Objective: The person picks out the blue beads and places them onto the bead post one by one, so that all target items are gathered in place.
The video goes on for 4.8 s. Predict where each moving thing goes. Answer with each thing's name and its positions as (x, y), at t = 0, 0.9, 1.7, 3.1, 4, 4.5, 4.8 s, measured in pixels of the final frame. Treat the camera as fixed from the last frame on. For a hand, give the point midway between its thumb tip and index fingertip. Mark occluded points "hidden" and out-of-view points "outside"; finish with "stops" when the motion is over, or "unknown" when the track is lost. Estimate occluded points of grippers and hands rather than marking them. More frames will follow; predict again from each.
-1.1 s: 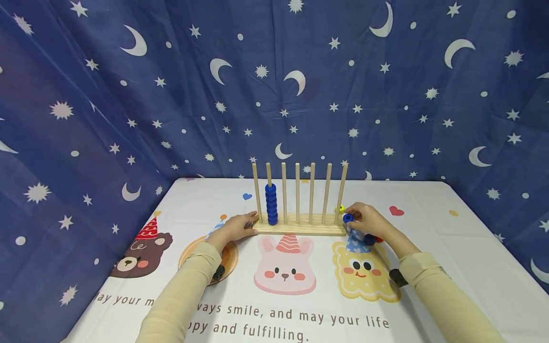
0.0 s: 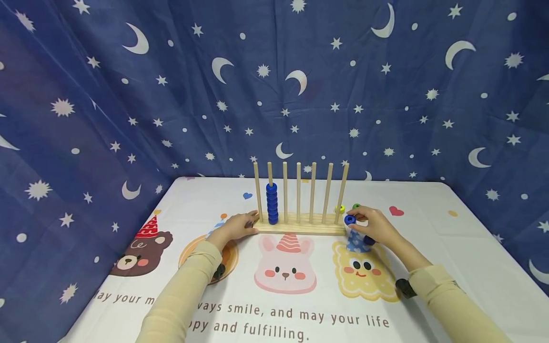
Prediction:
blue ring bead: (350, 220) (335, 222) (317, 216) (287, 199) (275, 181) (272, 171) (270, 168)
right hand: (347, 220) (332, 222) (315, 216) (285, 199) (274, 182) (269, 172) (269, 168)

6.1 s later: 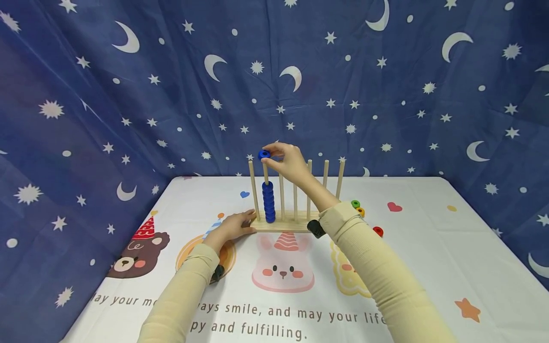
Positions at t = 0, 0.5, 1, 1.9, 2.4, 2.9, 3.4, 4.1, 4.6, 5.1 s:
blue ring bead: (264, 154) (265, 157) (265, 157) (265, 157) (265, 157) (264, 157) (263, 159) (266, 179) stops

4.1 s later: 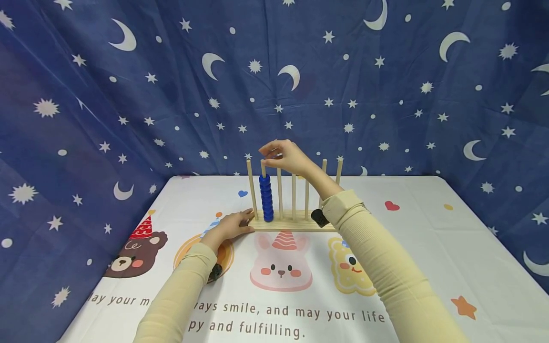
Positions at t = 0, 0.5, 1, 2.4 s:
right hand: (260, 158) (261, 157) (263, 156) (293, 163)

